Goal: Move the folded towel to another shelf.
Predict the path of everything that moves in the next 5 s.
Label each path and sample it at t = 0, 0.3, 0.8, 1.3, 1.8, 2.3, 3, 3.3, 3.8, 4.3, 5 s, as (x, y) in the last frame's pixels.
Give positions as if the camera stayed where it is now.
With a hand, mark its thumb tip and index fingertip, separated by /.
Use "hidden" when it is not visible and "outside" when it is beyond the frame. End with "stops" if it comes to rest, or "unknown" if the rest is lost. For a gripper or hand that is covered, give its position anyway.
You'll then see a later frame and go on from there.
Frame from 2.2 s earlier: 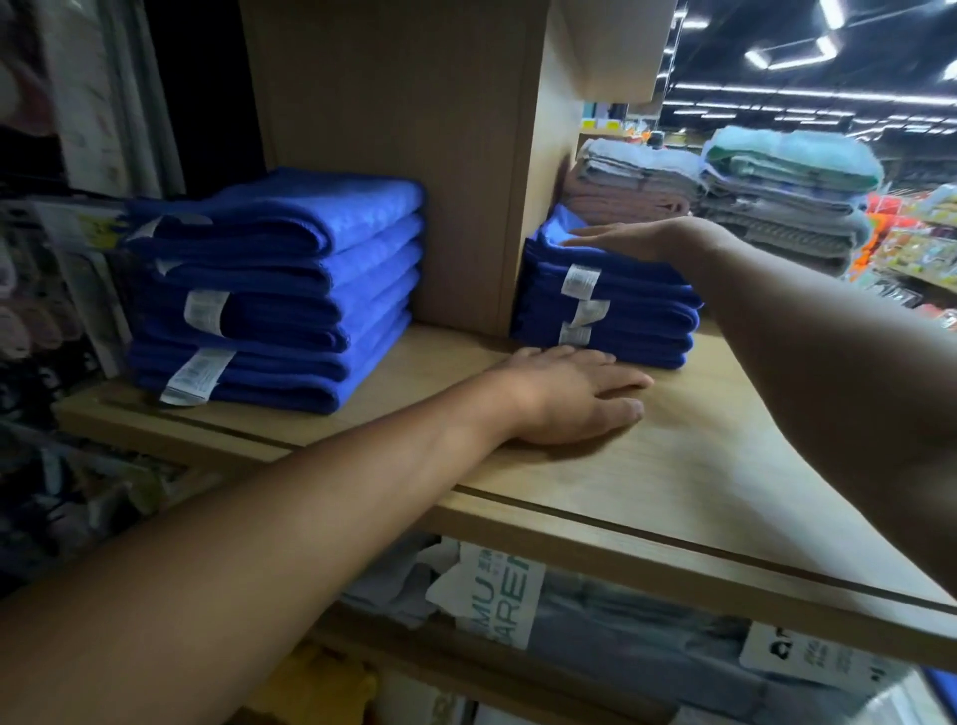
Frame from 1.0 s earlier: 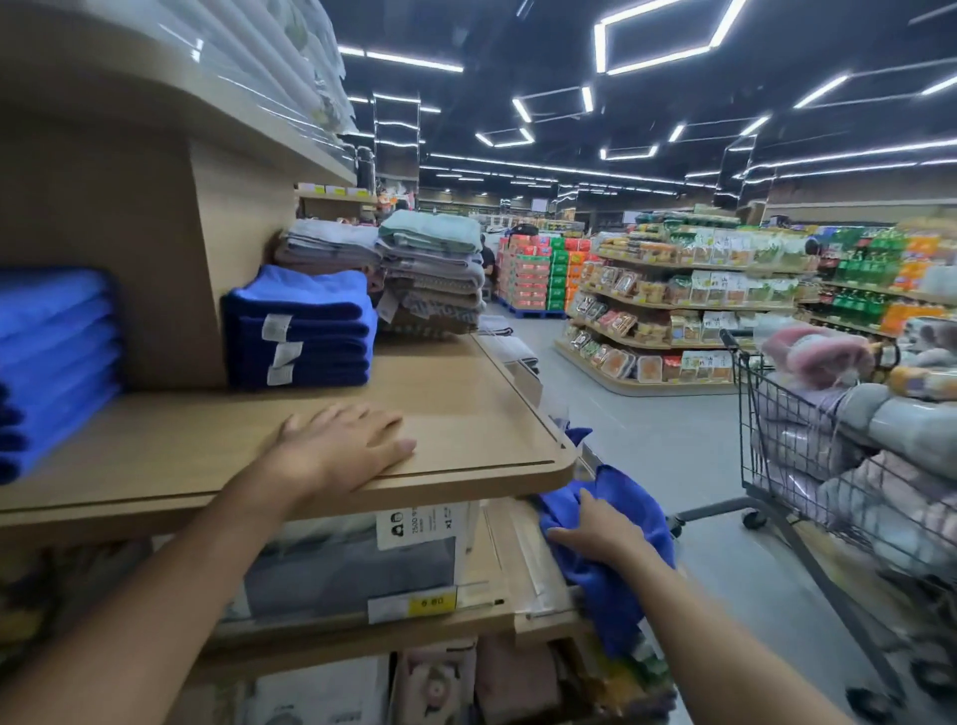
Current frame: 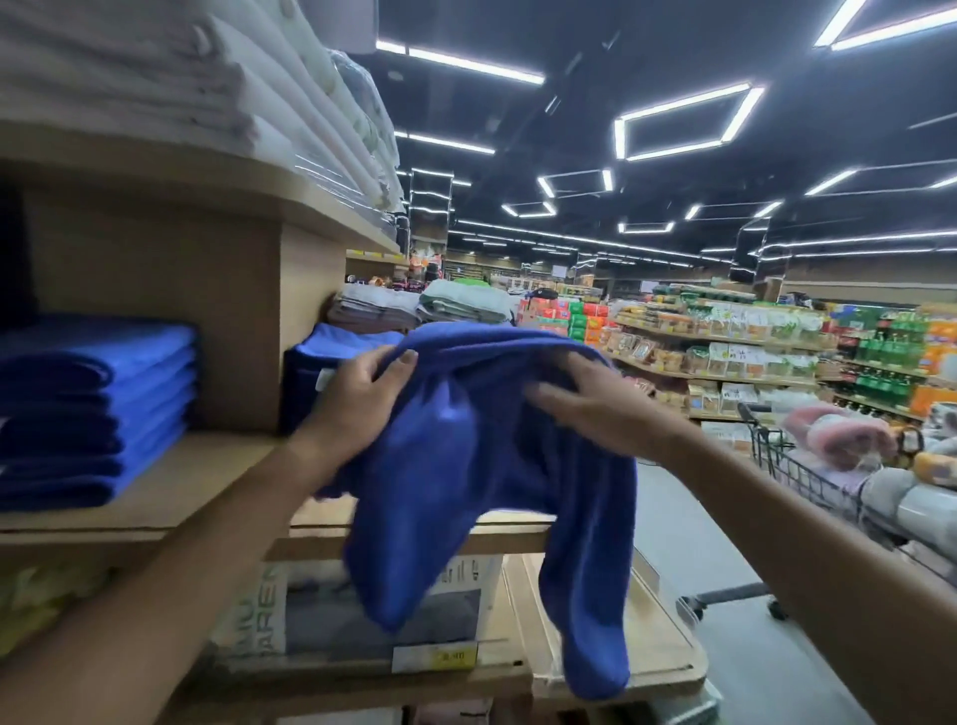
blue towel: (486, 441) (417, 477) (354, 500) (428, 530) (448, 511) (461, 511) (442, 506) (436, 503) (460, 502) (462, 515) (454, 422)
left hand: (411, 356)/(421, 364) (313, 430)/(320, 451) (290, 448)/(300, 464) (355, 498)/(378, 490) (372, 465)/(388, 479) (429, 443)/(402, 460) (335, 483)/(302, 513) (423, 405)/(425, 423) (472, 426)/(465, 418) (465, 418)/(482, 448) (444, 254)/(455, 275)
right hand: (528, 385)/(529, 361) (555, 446)/(579, 445) (422, 417)/(435, 429) (462, 459)/(456, 461) (468, 424)/(454, 445) (470, 479)/(484, 482) (475, 481)/(494, 482) (476, 481)/(495, 486) (480, 450)/(484, 464) (470, 446)/(478, 450) (485, 389)/(509, 399)

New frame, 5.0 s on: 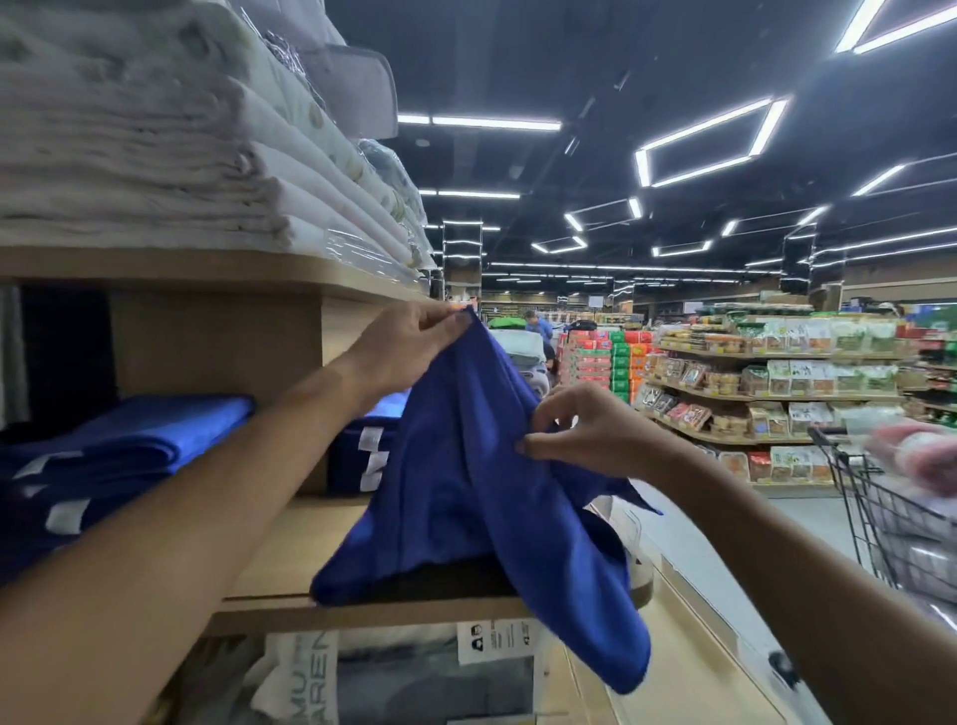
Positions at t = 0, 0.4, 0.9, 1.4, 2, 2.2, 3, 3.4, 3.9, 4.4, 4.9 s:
blue towel: (478, 493) (431, 451) (382, 456) (412, 652) (422, 524) (422, 528) (409, 567) (412, 568) (412, 567) (420, 576) (412, 575)
left hand: (467, 315)/(479, 334) (423, 200)/(414, 235) (247, 178)/(257, 222) (263, 399)/(266, 424) (298, 363)/(301, 372) (306, 381)/(304, 397) (310, 670)/(302, 602) (306, 669)/(299, 602) (309, 667)/(297, 599) (311, 671)/(297, 600) (297, 507)/(312, 485)
right hand: (518, 444)/(543, 453) (542, 476)/(570, 484) (628, 387)/(609, 371) (563, 466)/(568, 470) (541, 387)/(539, 387) (533, 403)/(535, 406) (557, 657)/(572, 662) (559, 673)/(560, 674) (547, 644)/(559, 639) (608, 672)/(607, 698) (542, 509)/(543, 516)

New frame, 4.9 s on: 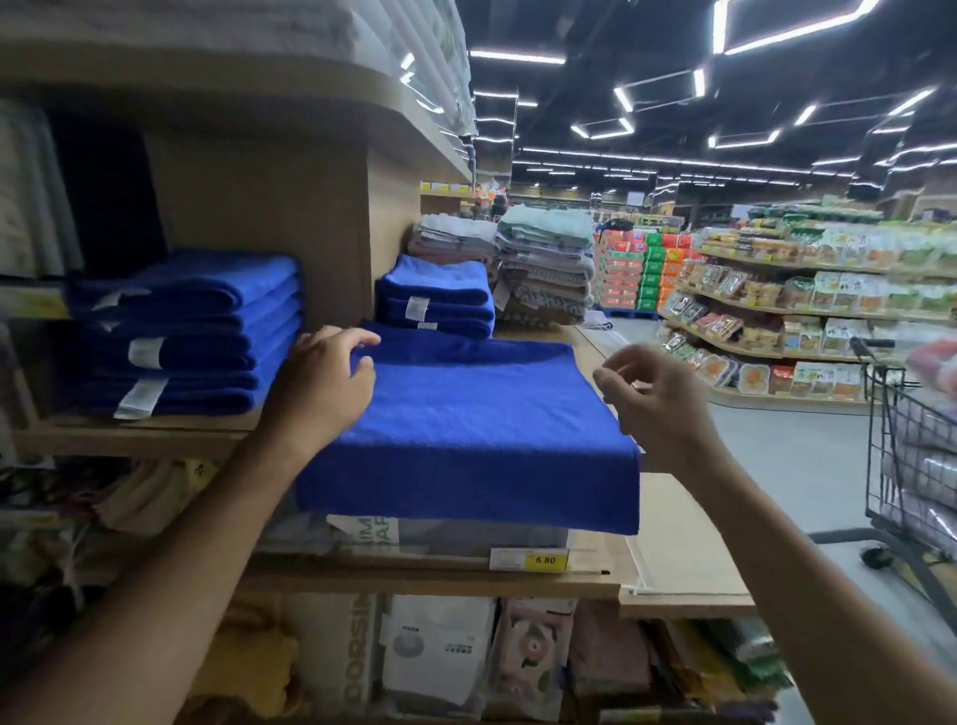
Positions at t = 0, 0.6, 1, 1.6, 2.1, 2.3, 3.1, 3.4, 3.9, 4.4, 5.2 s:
blue towel: (471, 423) (472, 428) (472, 397) (468, 380) (481, 433) (472, 433) (485, 408) (496, 408) (496, 397) (417, 391) (406, 410)
left hand: (359, 358)/(370, 340) (369, 331)/(365, 347) (353, 255)/(358, 261) (328, 263)/(336, 268) (397, 369)/(408, 377) (444, 402)/(428, 382) (483, 400)/(466, 371) (490, 404)/(477, 377) (498, 410)/(477, 378) (336, 340)/(357, 337) (375, 373)/(375, 363)
right hand: (602, 372)/(602, 379) (563, 356)/(565, 360) (563, 284)/(564, 286) (615, 292)/(611, 291) (546, 377)/(537, 379) (461, 399)/(465, 382) (568, 390)/(599, 394) (578, 386)/(605, 369) (575, 326)/(573, 332) (379, 308)/(391, 305) (381, 383)/(397, 369)

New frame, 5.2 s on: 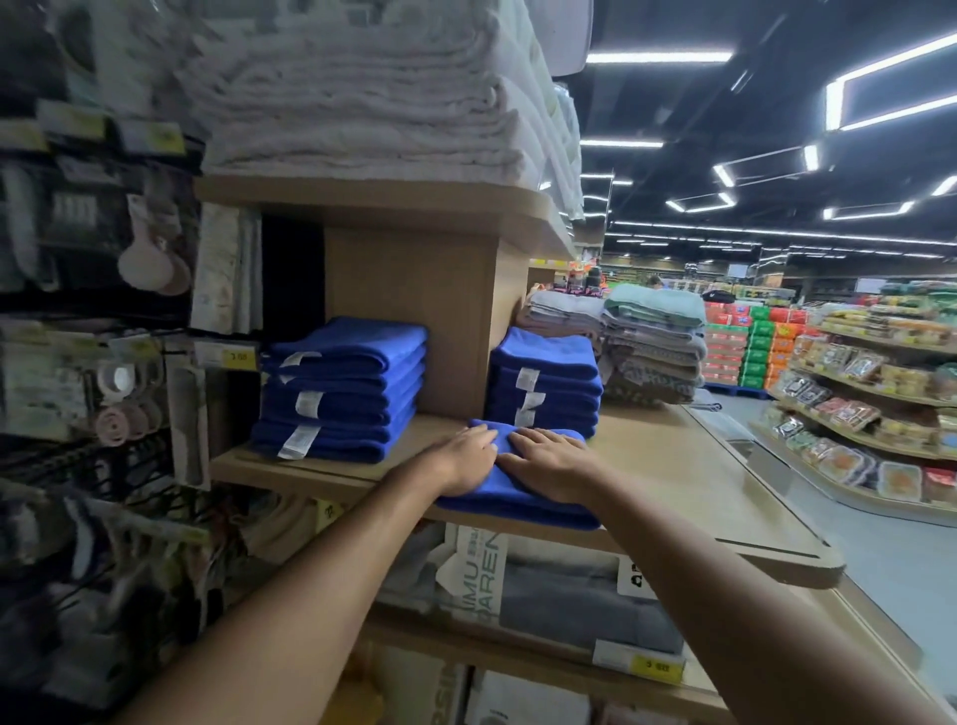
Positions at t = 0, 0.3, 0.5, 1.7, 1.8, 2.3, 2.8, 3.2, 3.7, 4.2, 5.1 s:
blue towel: (516, 478) (535, 481) (593, 486) (672, 493) (678, 488) (659, 378) (558, 337) (556, 341) (573, 343) (627, 323) outside
stack of folded blue towels: (544, 383) (544, 383) (544, 383) (544, 383) (544, 383) (544, 383) (544, 383) (593, 336) (614, 349) (663, 354) outside
left hand: (491, 440)/(489, 429) (506, 448)/(506, 430) (558, 455)/(565, 435) (625, 468)/(566, 457) (625, 472)/(565, 460) (626, 372)/(602, 389) (552, 338)/(537, 326) (582, 334)/(552, 327) (592, 321)/(548, 330) (647, 299)/(597, 302) outside
right hand: (497, 450)/(508, 437) (515, 451)/(521, 438) (584, 460)/(584, 443) (713, 465)/(724, 469) (705, 462)/(722, 470) (676, 337)/(657, 325) (575, 346)/(584, 353) (600, 365)/(589, 391) (623, 341)/(590, 371) (675, 318)/(646, 356) outside

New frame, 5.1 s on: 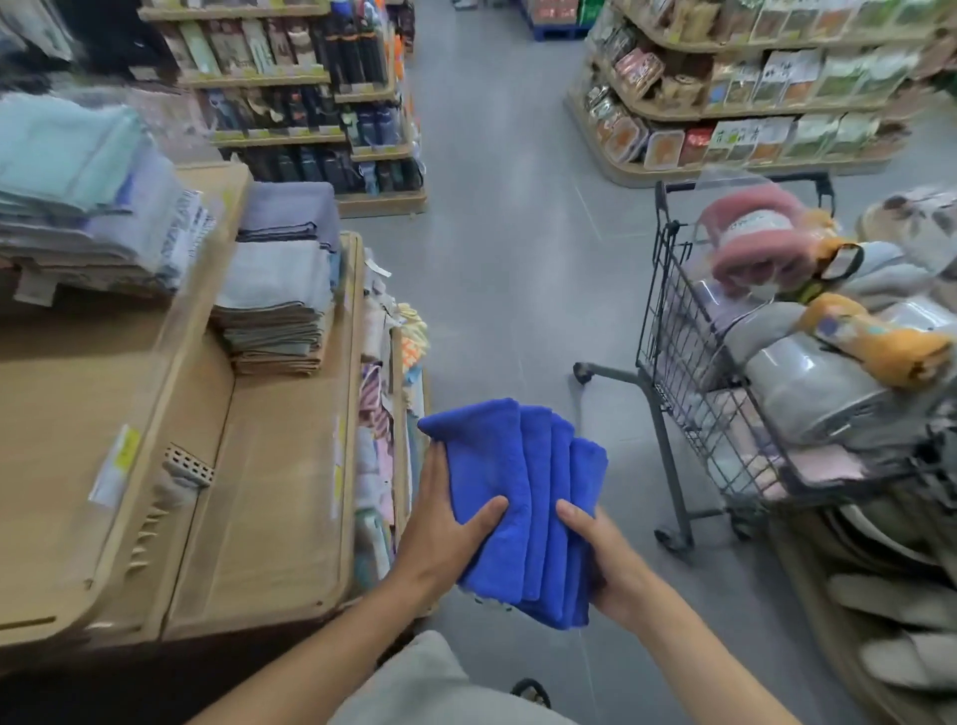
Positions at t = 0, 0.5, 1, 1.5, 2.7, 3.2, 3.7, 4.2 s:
blue towel: (484, 493) (499, 338) (516, 190) (444, 121) (198, 74) (84, 35) (73, 144) (31, 137)
stack of folded blue towels: (535, 516) (538, 332) (545, 175) (467, 101) (207, 67) (82, 51) (93, 164) (62, 158)
left hand: (508, 491)/(462, 423) (516, 321)/(482, 298) (527, 175)/(495, 165) (450, 103)/(412, 103) (190, 54)/(157, 76) (73, 11)/(50, 40) (60, 116)/(100, 155) (36, 112)/(49, 150)
right hand: (541, 505)/(530, 491) (543, 339)/(538, 351) (549, 179)/(543, 202) (469, 114)/(459, 128) (199, 66)/(197, 90) (59, 16)/(63, 70) (23, 143)/(56, 173) outside/(23, 155)

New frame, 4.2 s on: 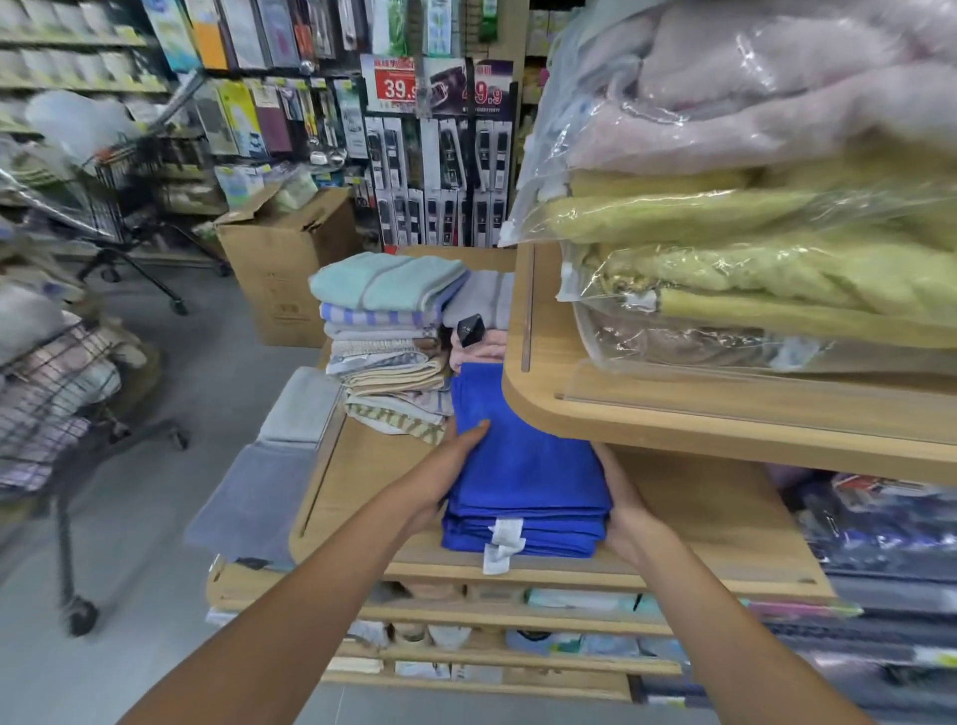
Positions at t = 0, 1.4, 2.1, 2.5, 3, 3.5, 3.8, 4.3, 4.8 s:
left hand: (488, 417)/(485, 415) outside outside outside outside (43, 349)/(52, 359) (89, 320)/(93, 322) (216, 251)/(218, 254) (310, 216)/(316, 228)
right hand: (577, 435)/(549, 457) outside outside outside outside (124, 379)/(121, 376) (172, 307)/(169, 306) (249, 265)/(251, 262) (328, 252)/(329, 248)

